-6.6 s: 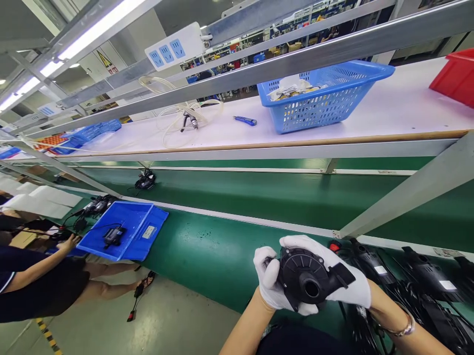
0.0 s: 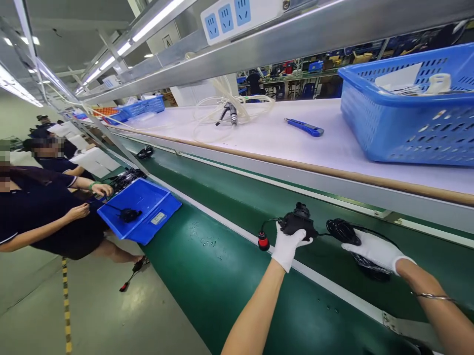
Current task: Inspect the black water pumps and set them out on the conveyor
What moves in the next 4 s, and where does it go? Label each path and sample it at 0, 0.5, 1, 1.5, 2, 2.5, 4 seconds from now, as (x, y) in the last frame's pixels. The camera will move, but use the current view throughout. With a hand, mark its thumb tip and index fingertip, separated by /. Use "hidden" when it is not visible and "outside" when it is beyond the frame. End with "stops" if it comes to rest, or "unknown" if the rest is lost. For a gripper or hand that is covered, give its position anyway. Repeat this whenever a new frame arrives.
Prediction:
black water pump with cord and adapter: (301, 217) (301, 211) (287, 206) (279, 200) (272, 196) (256, 195) (256, 202)
left hand: (306, 230)/(290, 219) (324, 229)/(315, 215) (315, 230)/(306, 215) (312, 230)/(304, 214) (306, 225)/(299, 212) (267, 206)/(272, 206) outside
right hand: (340, 243)/(340, 234) (324, 218)/(312, 232) (318, 233)/(320, 214) (317, 233)/(320, 212) (312, 231)/(311, 210) (318, 225)/(307, 222) outside

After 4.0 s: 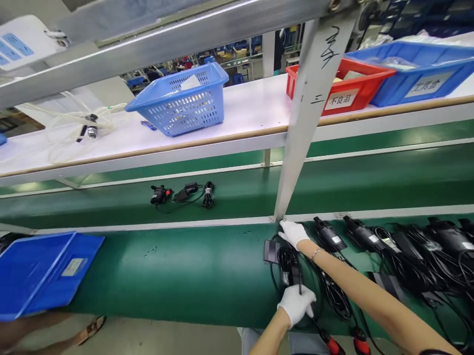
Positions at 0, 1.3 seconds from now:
black water pump with cord and adapter: (287, 247) (263, 240)
left hand: (307, 284)/(301, 290) (237, 231)/(252, 225)

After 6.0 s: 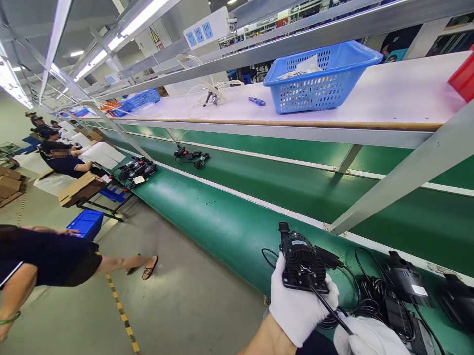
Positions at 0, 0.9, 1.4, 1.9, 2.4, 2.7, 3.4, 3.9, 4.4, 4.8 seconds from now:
black water pump with cord and adapter: (302, 261) (298, 262) (293, 262) (293, 257) (299, 259) (283, 238) (291, 256) (292, 262) (294, 267) (296, 266)
left hand: (286, 250)/(314, 264) (280, 252)/(303, 260) (283, 257)/(299, 259) (278, 240)/(309, 254) (273, 235)/(299, 236) (262, 225)/(289, 224) (273, 243)/(299, 256) (278, 251)/(301, 264) (279, 259)/(299, 265) (287, 259)/(300, 261)

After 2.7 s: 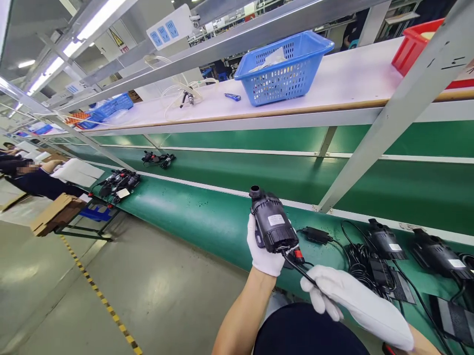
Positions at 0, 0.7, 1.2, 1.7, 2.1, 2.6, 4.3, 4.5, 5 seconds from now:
black water pump with cord and adapter: (273, 222) (282, 236) (283, 241) (286, 246) (287, 244) hidden (306, 240) (285, 238) (283, 181)
left hand: (252, 213)/(277, 208) (264, 228)/(288, 235) (270, 235)/(291, 241) (272, 242)/(290, 243) (279, 240)/(290, 239) unknown
right hand: (308, 274)/(302, 294) (313, 295)/(314, 315) (319, 300)/(311, 318) (320, 305)/(318, 324) (315, 305)/(315, 333) (323, 281)/(310, 271) (302, 237)/(291, 227) (290, 233)/(285, 221) (279, 183)/(280, 180)

